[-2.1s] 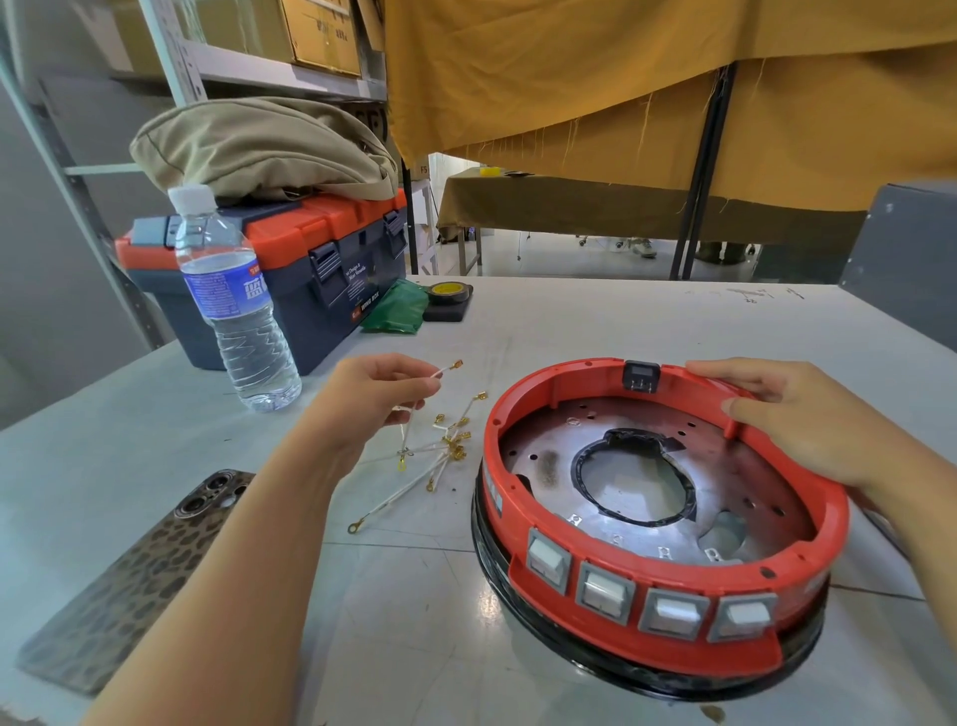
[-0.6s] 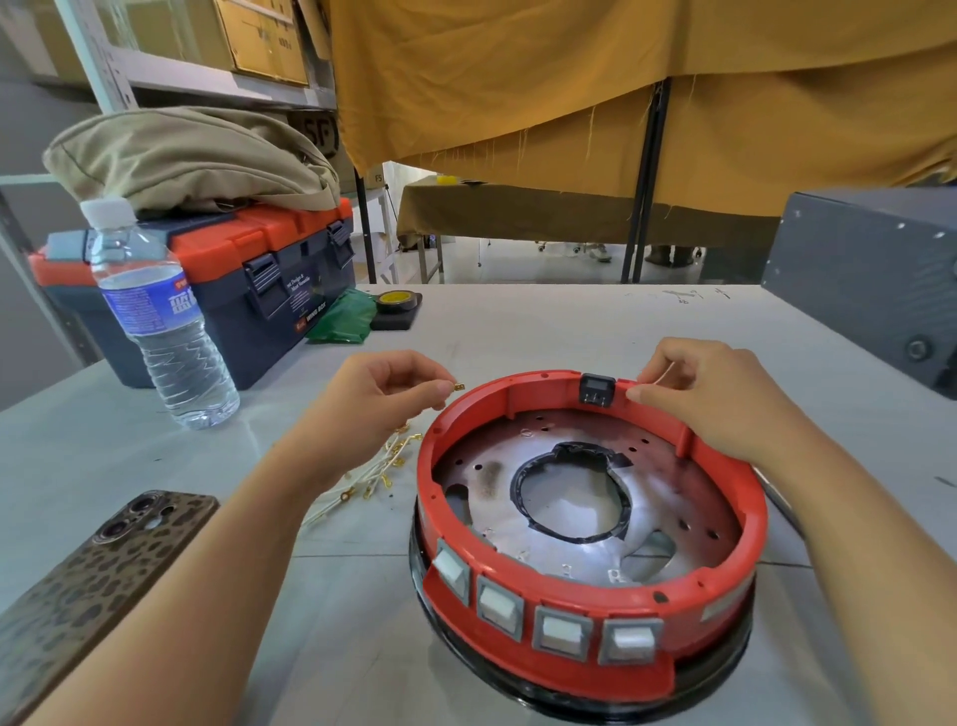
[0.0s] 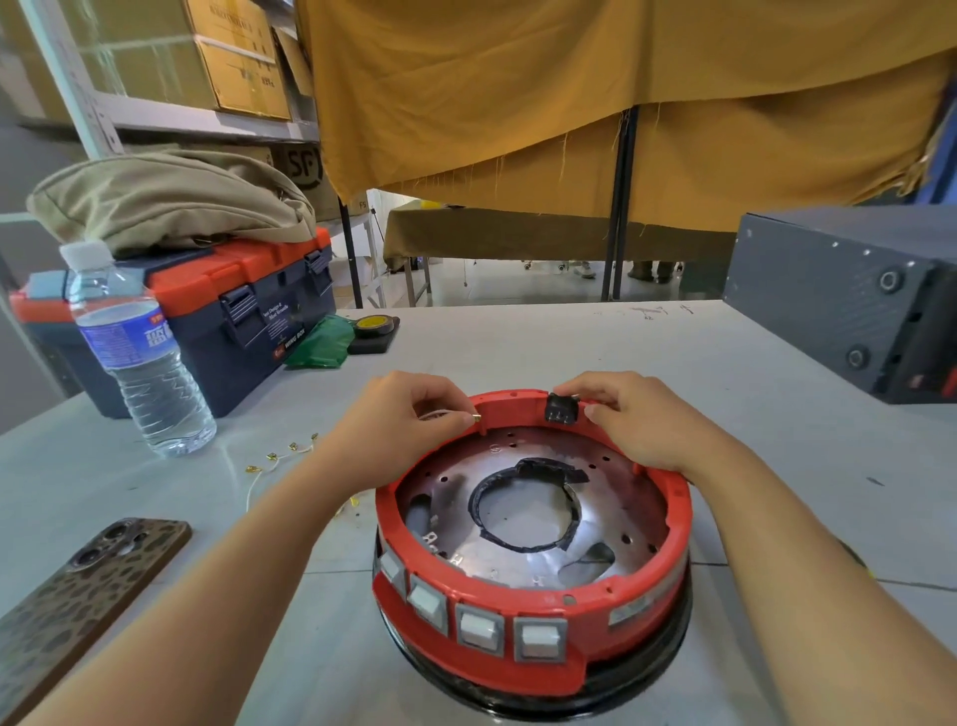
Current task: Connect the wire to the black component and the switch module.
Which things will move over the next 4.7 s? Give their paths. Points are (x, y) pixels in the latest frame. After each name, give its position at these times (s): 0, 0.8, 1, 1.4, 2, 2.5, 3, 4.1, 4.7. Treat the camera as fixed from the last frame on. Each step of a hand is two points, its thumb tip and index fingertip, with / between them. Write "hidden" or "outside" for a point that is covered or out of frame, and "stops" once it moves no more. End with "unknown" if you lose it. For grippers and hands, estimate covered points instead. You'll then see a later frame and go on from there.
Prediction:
round red appliance base: (532, 542) (518, 543) (519, 539) (513, 534) stops
short white wire with ring terminal: (441, 413) (462, 416) (472, 411) (525, 398) (566, 429) (576, 433) (581, 434) (520, 487) (505, 491)
left hand: (472, 413)/(481, 416) (490, 419)/(494, 428) (499, 414)/(504, 421) (557, 404)/(555, 411) (570, 427)/(576, 432) (571, 426)/(576, 429) (569, 428)/(574, 431) (571, 427)/(573, 436) (576, 421)/(577, 432)
right hand: (589, 404)/(549, 391) (561, 417)/(541, 408) (573, 418)/(553, 408) (601, 417)/(570, 411) (601, 418)/(564, 415) (602, 415)/(566, 415) (599, 415)/(567, 416) (599, 404)/(593, 410) (603, 407)/(592, 411)

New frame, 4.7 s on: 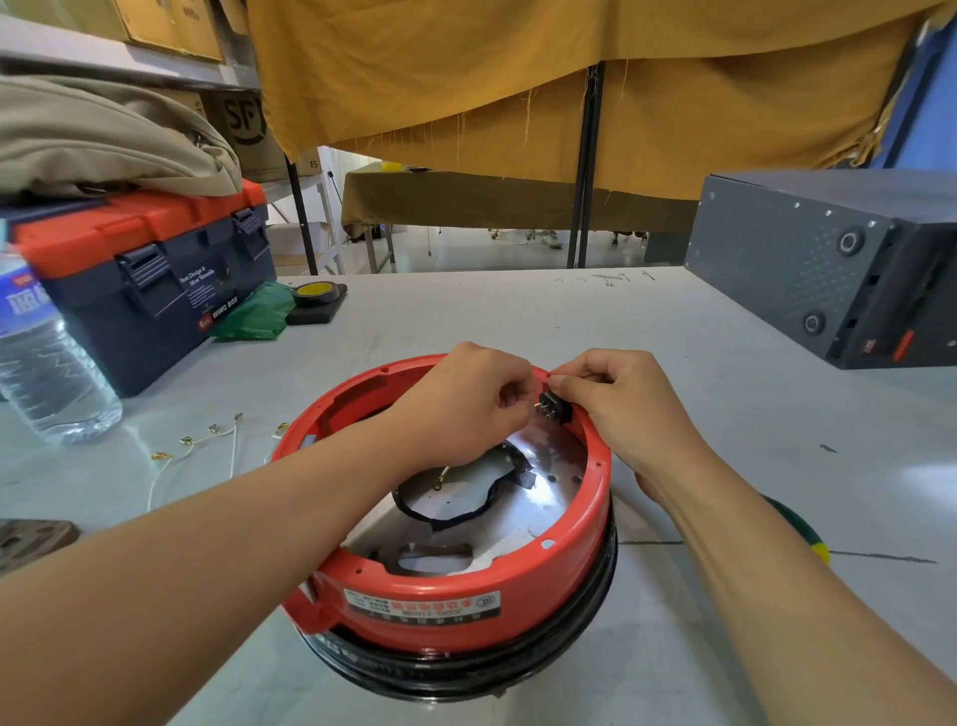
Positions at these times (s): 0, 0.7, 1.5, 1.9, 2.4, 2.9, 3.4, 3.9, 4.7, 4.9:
round red appliance base: (452, 521) (449, 514) (475, 502) (474, 505) (472, 504) (473, 504) (474, 506) (477, 506) (461, 508) (454, 511)
short white wire with ring terminal: (444, 473) (485, 432) stops
branched white wire harness with brass terminals: (194, 445) (214, 446) (236, 447) (236, 443) (251, 415) (277, 402) (206, 364) (200, 382) (308, 342) (391, 341)
left hand: (524, 393)/(526, 405) (473, 371)/(484, 375) (248, 440)/(258, 429) (240, 465)/(235, 444) (236, 435)/(252, 433) (255, 427)/(266, 419) (209, 378)/(215, 362) (200, 358)/(205, 370) (234, 271)/(237, 289) (349, 270)/(370, 266)
right hand: (554, 377)/(542, 383) (557, 385)/(529, 368) (569, 386)/(531, 364) (569, 384)/(530, 362) (567, 383)/(530, 362) (567, 384)/(530, 362) (565, 385)/(529, 364) (567, 382)/(529, 363) (560, 361)/(534, 348) (553, 338)/(531, 328)

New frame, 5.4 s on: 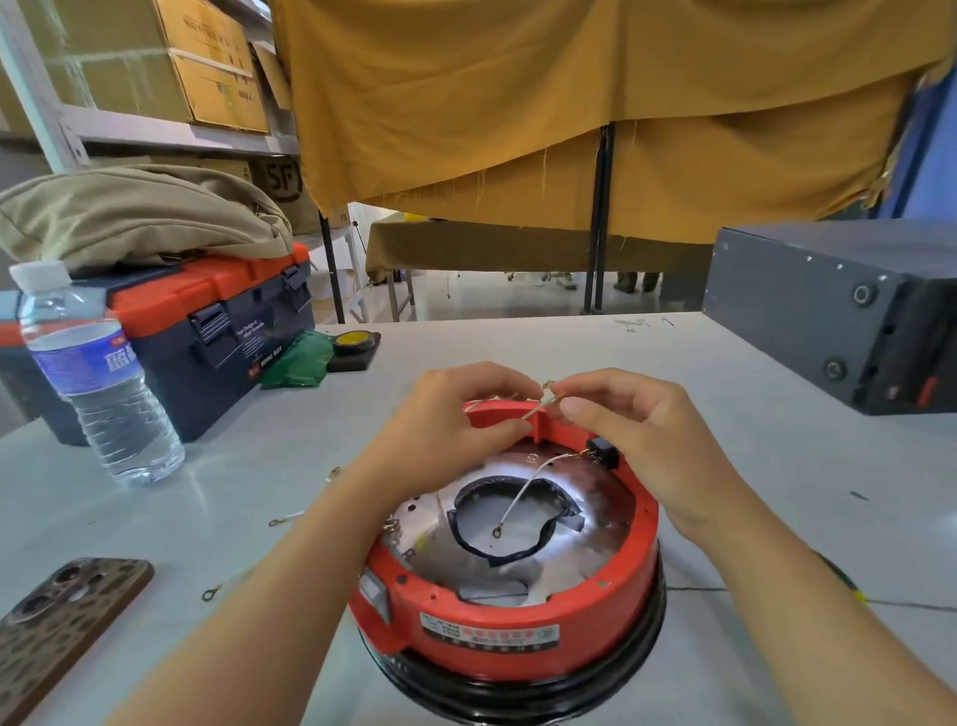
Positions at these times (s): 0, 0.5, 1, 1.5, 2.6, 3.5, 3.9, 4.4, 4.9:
branched white wire harness with brass terminals: (516, 419) (487, 464) (511, 466) (440, 470) (478, 516) (504, 545) (489, 544) (491, 559) (485, 566)
left hand: (528, 421)/(542, 395) (496, 406)/(524, 387) (499, 421)/(536, 400) (475, 403)/(485, 386) (453, 449)/(433, 458) (560, 437)/(559, 427) (555, 446)/(556, 451) (568, 454)/(571, 458) (569, 455)/(569, 462)
right hand: (561, 403)/(547, 391) (562, 412)/(549, 403) (556, 418)/(543, 412) (560, 413)/(542, 390) (573, 407)/(565, 398) (560, 426)/(557, 420) (594, 399)/(581, 391) (597, 437)/(562, 431) (598, 436)/(561, 429)

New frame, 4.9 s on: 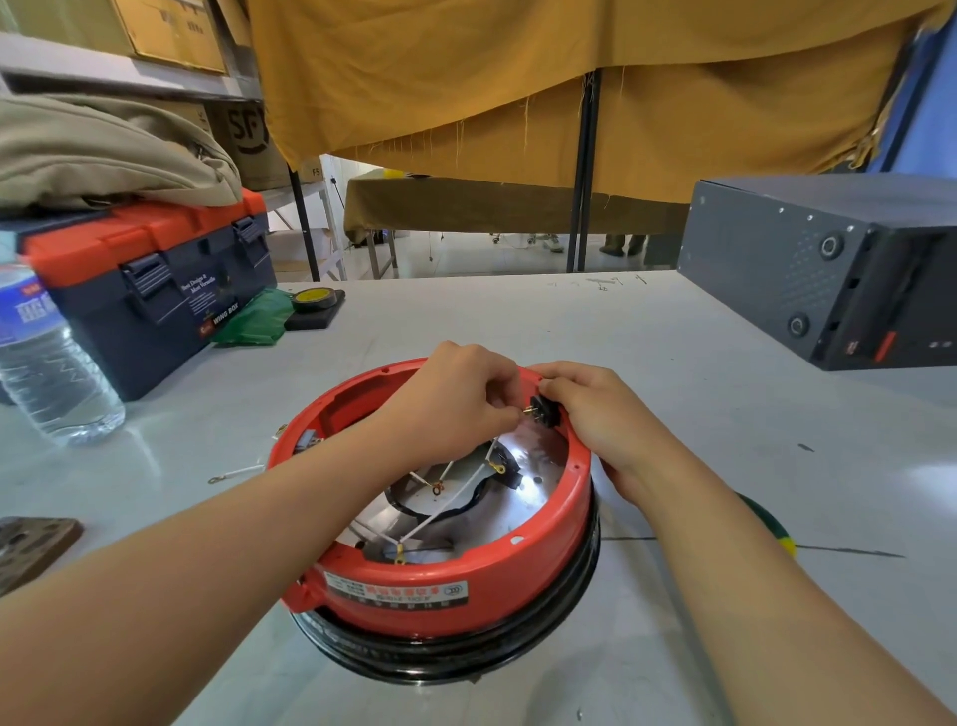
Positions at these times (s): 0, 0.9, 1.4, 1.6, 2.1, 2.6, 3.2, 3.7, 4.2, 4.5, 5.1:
round red appliance base: (440, 515) (436, 514) (436, 514) (435, 514) (435, 512) (441, 513) (451, 498) (464, 493) stops
short white wire with brass terminals: hidden hidden hidden hidden hidden hidden (211, 506) (254, 461) (243, 444) (233, 443) (239, 435)
left hand: (514, 408)/(514, 415) (507, 409)/(510, 416) (515, 404)/(518, 410) (515, 405)/(518, 414) (517, 404)/(526, 415) (521, 401)/(515, 401) (293, 396)/(300, 391) (263, 461)/(272, 454) (250, 437)/(265, 434) (268, 437)/(268, 431) (268, 429)/(285, 429)
right hand: (547, 389)/(508, 383) (545, 390)/(510, 384) (546, 391)/(510, 384) (546, 389)/(519, 382) (545, 386)/(525, 381) (521, 390)/(521, 376) (534, 391)/(524, 366) (544, 389)/(528, 368) stops

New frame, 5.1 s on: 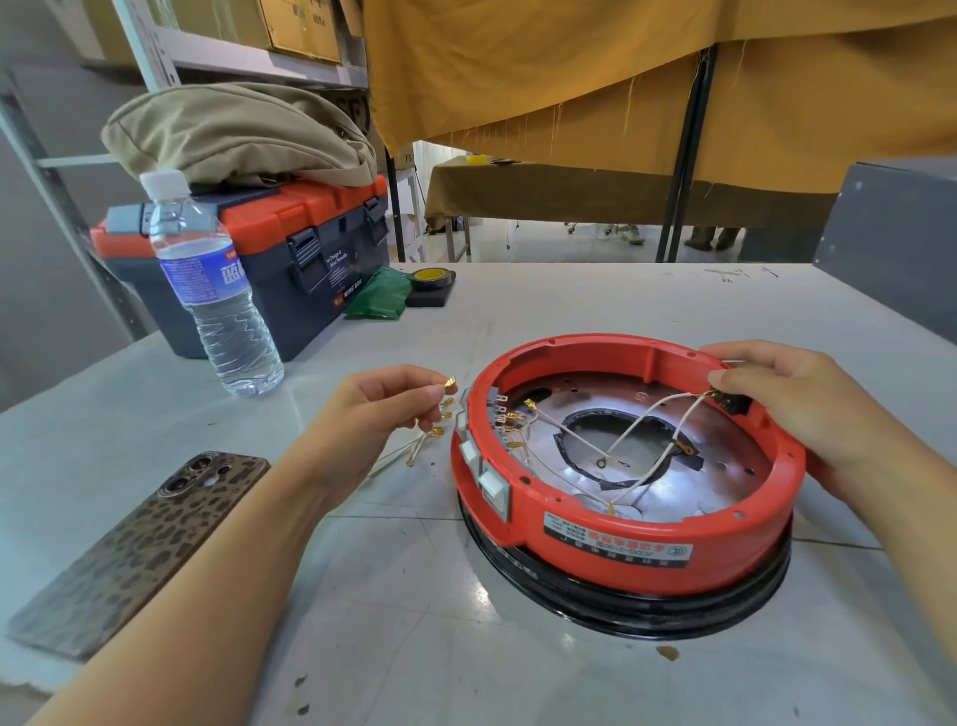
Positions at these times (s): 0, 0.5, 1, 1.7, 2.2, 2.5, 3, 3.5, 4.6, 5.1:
round red appliance base: (627, 476) (616, 476) (601, 468) (597, 471) (589, 469) (587, 470) (586, 469) (585, 470) (597, 468) (601, 466)
short white wire with brass terminals: (437, 395) (439, 376) (608, 344) (721, 399) (717, 402) (715, 403) (714, 402) (715, 404) (673, 430) (673, 430)
left hand: (439, 394)/(459, 395) (449, 375)/(460, 369) (598, 342)/(611, 342) (697, 396)/(703, 404) (696, 404)/(695, 406) (694, 402)/(693, 408) (687, 402)/(692, 412) (692, 399)/(692, 408) (651, 374)/(652, 369) (501, 380)/(524, 377)
right hand: (708, 376)/(692, 353) (712, 380)/(697, 362) (711, 379)/(698, 356) (708, 379)/(681, 370) (706, 374)/(681, 362) (706, 375)/(680, 363) (707, 375)/(682, 364) (712, 372)/(670, 371) (711, 368)/(681, 361) (722, 378)/(687, 360)

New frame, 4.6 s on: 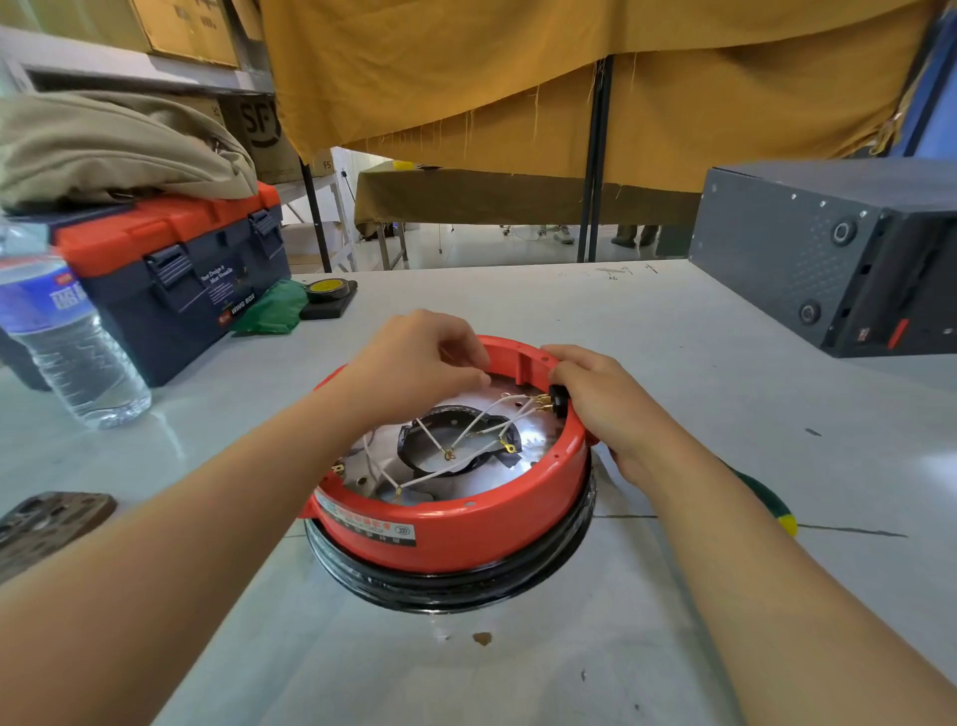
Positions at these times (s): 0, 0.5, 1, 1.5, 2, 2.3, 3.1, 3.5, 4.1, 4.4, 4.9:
round red appliance base: (450, 469) (455, 466) (478, 488) (482, 510) (476, 509) (467, 512) (463, 532) (444, 514) (443, 514) (449, 523) (431, 509)
branched white wire harness with brass terminals: (404, 481) (404, 481) (404, 481) (404, 481) (404, 481) (404, 481) (489, 453) (531, 448) (425, 483) (514, 432) (517, 431)
left hand: (491, 374)/(490, 370) (354, 390)/(378, 386) (391, 384)/(427, 365) (435, 380)/(464, 332) (432, 380)/(443, 346) (451, 377)/(474, 341) (508, 395)/(512, 381) (540, 445)/(544, 445) (514, 422)/(511, 428) stops
right hand: (551, 364)/(520, 360) (559, 373)/(531, 358) (548, 353)/(538, 343) (556, 389)/(527, 353) (551, 373)/(538, 363) (541, 378)/(537, 380) (537, 390)/(522, 366) (540, 380)/(519, 352) (527, 383)/(506, 359) stops

